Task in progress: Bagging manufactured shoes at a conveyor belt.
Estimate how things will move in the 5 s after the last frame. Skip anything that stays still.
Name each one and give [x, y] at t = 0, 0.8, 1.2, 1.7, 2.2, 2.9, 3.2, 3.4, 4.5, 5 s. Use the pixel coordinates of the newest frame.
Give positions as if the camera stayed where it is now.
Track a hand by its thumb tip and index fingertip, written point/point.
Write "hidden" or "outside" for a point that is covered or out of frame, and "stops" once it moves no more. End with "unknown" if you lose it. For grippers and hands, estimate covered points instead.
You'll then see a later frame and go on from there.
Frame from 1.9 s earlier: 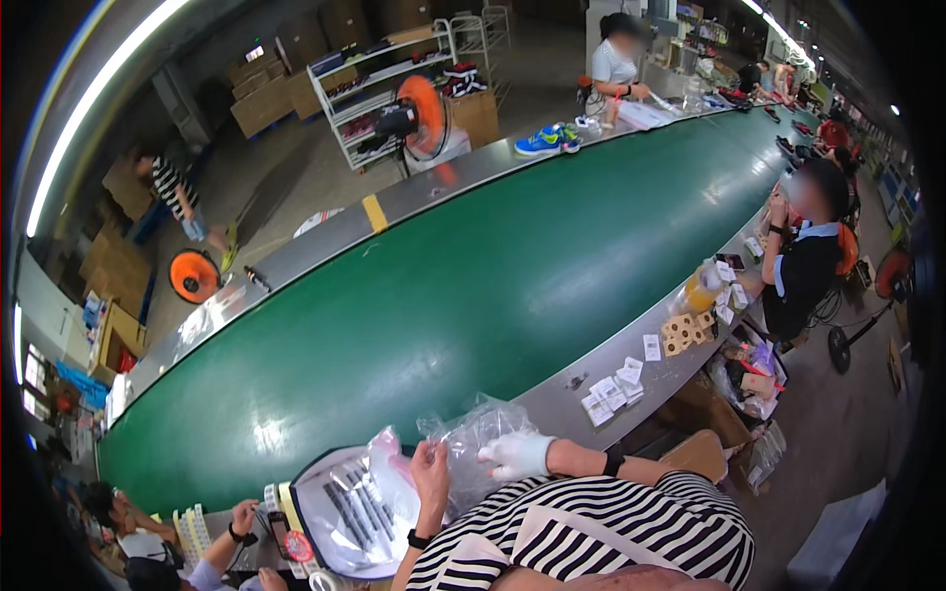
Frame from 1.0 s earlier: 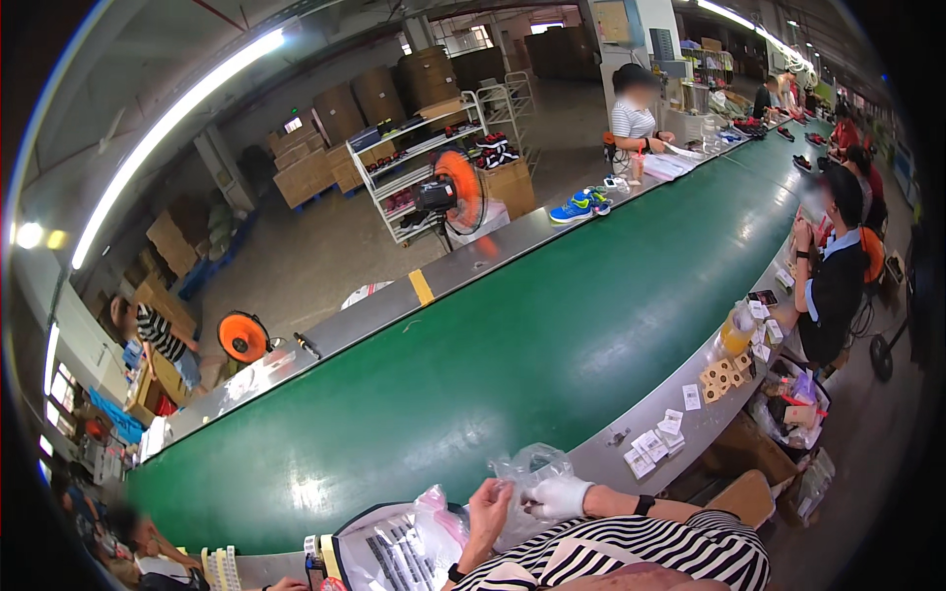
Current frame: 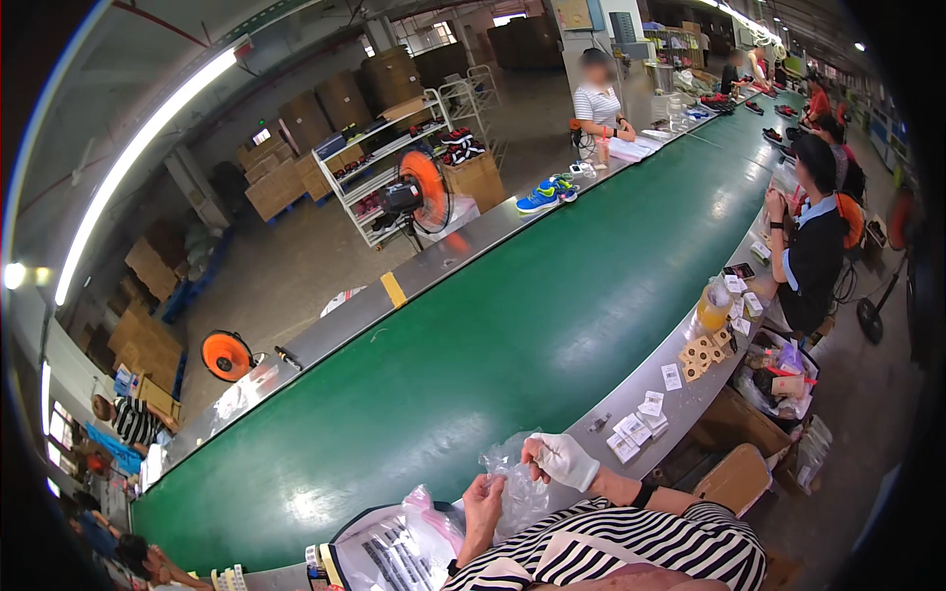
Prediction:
single clear plastic bag: [516, 485] [515, 486] [527, 485] [516, 501] [540, 548] outside outside outside outside outside
left hand: [502, 479]/[503, 480] [495, 480]/[498, 480] [511, 484]/[512, 485] [529, 508]/[529, 504] [575, 551]/[578, 549] outside outside outside outside outside
right hand: [531, 444]/[530, 464] [519, 469]/[513, 472] [521, 490]/[521, 485] [552, 452]/[554, 456] [507, 494]/[512, 498] outside outside outside outside outside

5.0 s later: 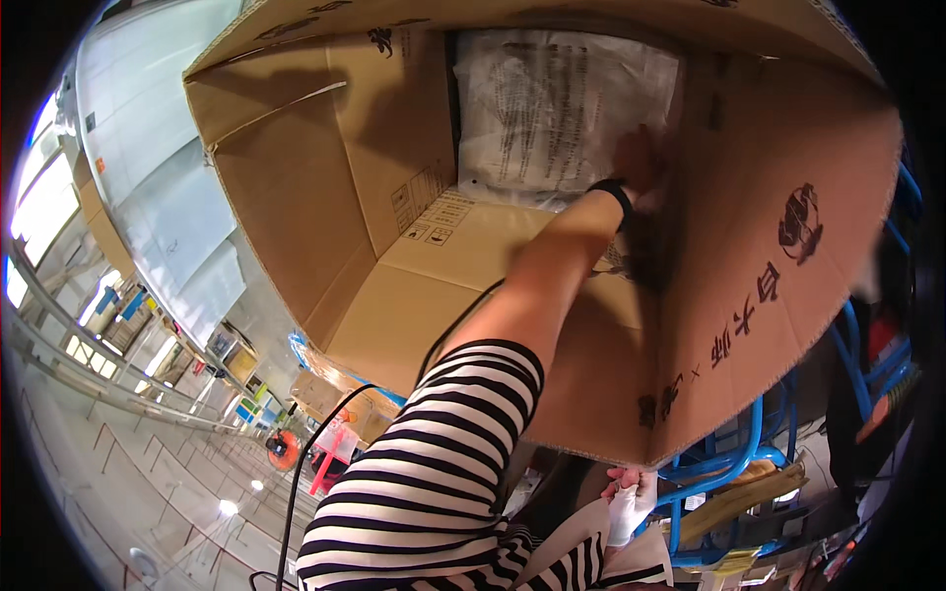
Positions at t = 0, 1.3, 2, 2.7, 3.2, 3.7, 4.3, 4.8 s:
single clear plastic bag: [559, 118] [536, 112] [546, 112] [530, 110] hidden hidden hidden hidden
bundle of clear bags with pink strips: [569, 121] [589, 118] [578, 113] [570, 115] [520, 126] hidden hidden outside
left hand: [666, 157]/[645, 135] [615, 150]/[611, 147] [657, 147]/[639, 123] [618, 116]/[611, 117] [501, 117]/[508, 118] [196, 586]/[222, 582] unknown
right hand: [636, 471]/[627, 468] [640, 463]/[632, 470] [648, 465]/[643, 461] [647, 459]/[640, 457] [627, 461]/[624, 453] [594, 533]/[605, 517] outside outside

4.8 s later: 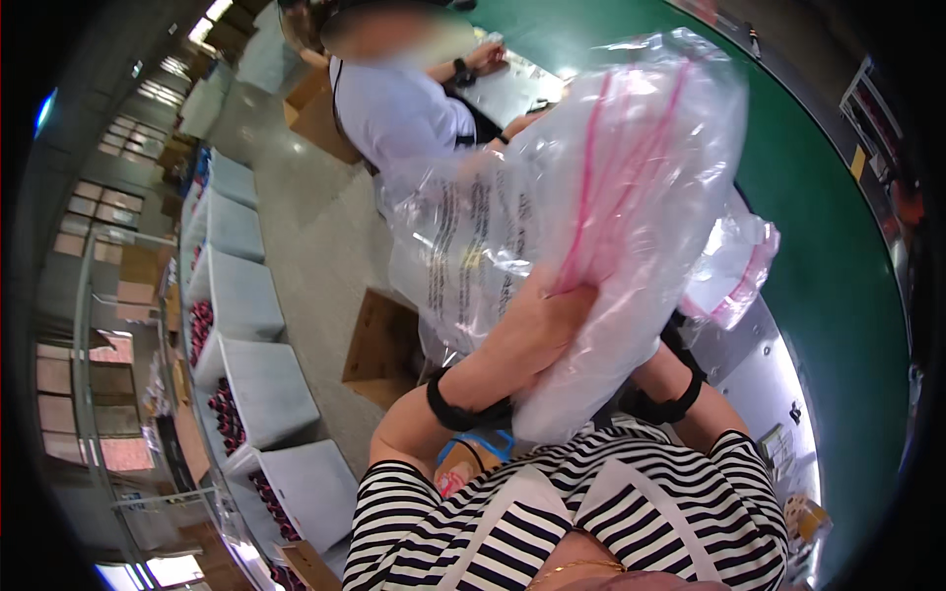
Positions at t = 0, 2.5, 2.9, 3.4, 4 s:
bundle of clear bags with pink strips: [606, 229] [670, 230] [677, 229] [687, 241] [687, 255]
left hand: [589, 306]/[601, 287] [687, 277]/[684, 275] [702, 289]/[703, 273] [712, 296]/[692, 273] [696, 289]/[693, 259]
right hand: [598, 290]/[568, 290] [707, 246]/[697, 245] [759, 291]/[776, 265] [744, 291]/[755, 263] [753, 311]/[751, 280]

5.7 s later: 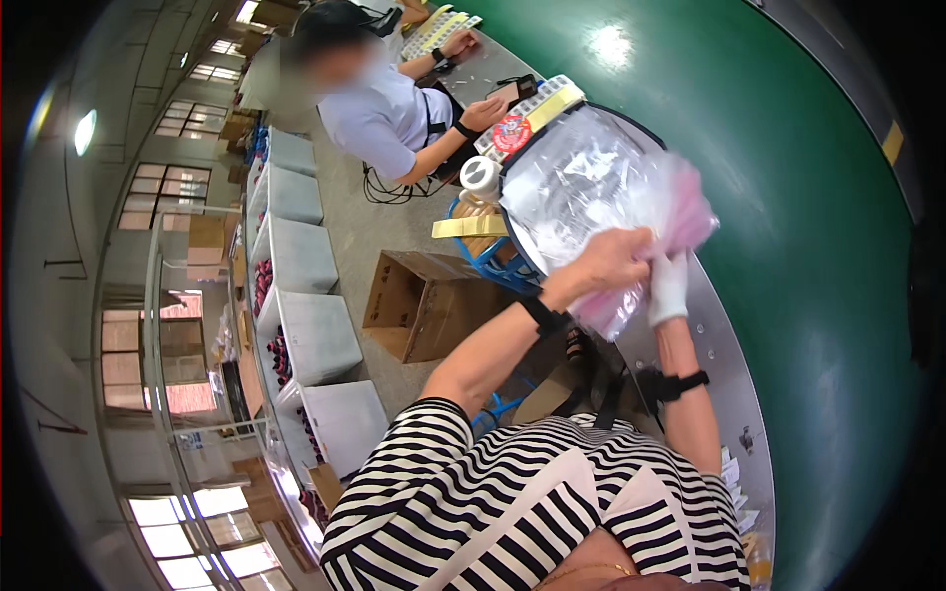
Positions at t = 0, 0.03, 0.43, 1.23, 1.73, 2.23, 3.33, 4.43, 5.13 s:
bundle of clear bags with pink strips: [609, 214] [609, 216] [616, 221] [623, 222] [632, 212] [612, 212] hidden hidden hidden
bundle of clear bags with pink strips: hidden hidden hidden hidden hidden [374, 321] [459, 326] [469, 305] [392, 306]
left hand: [632, 257]/[634, 242] [638, 264]/[640, 247] [657, 285]/[656, 263] [643, 283]/[642, 248] [657, 284]/[661, 268] [447, 290]/[445, 281] [492, 299]/[487, 306] [488, 317]/[491, 318] [406, 317]/[414, 314]
right hand: [647, 247]/[655, 230] [651, 253]/[659, 235] [698, 295]/[720, 268] [656, 257]/[648, 237] [676, 273]/[670, 252] [585, 301]/[574, 287] unknown

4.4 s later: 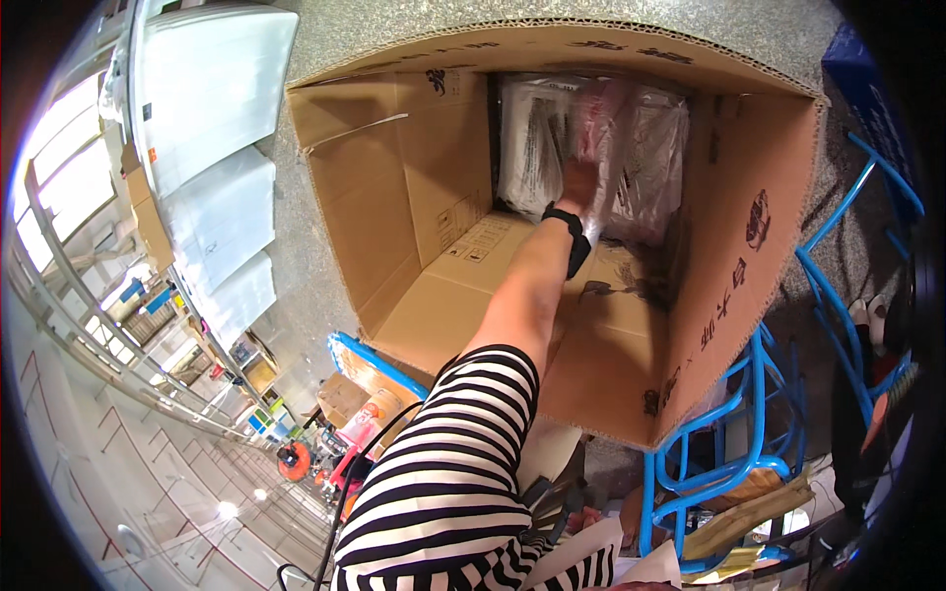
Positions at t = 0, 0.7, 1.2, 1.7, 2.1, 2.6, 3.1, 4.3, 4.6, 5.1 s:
bundle of clear bags with pink strips: [588, 151] [513, 218] hidden hidden outside outside outside outside stops
left hand: [576, 174]/[575, 175] [489, 199]/[517, 204] unknown
right hand: [624, 513]/[616, 510] [596, 528]/[591, 519] [575, 548]/[575, 542] [558, 562]/[564, 557] [541, 552]/[545, 548] [542, 559]/[546, 554] outside outside outside [576, 588]/[582, 578]

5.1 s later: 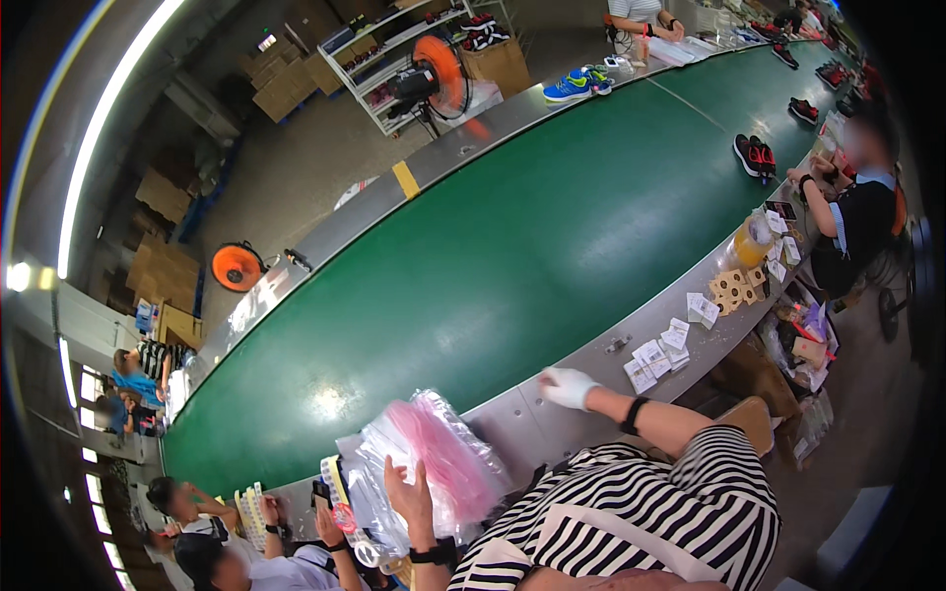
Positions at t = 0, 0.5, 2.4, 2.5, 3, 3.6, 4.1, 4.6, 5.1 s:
left hand: [423, 466]/[390, 459] [434, 466]/[426, 464] [409, 470]/[407, 470] [403, 474]/[406, 473] [397, 473]/[399, 469] [419, 467]/[409, 477] [417, 465]/[407, 478] [413, 469]/[401, 477] [409, 493]/[409, 487]
right hand: [544, 389]/[545, 380] [576, 426]/[574, 420] [591, 412]/[588, 407] [595, 413]/[592, 407] [591, 418]/[588, 413] [596, 417]/[592, 411] [592, 417]/[587, 412] [584, 421]/[581, 417] [586, 422]/[583, 415]

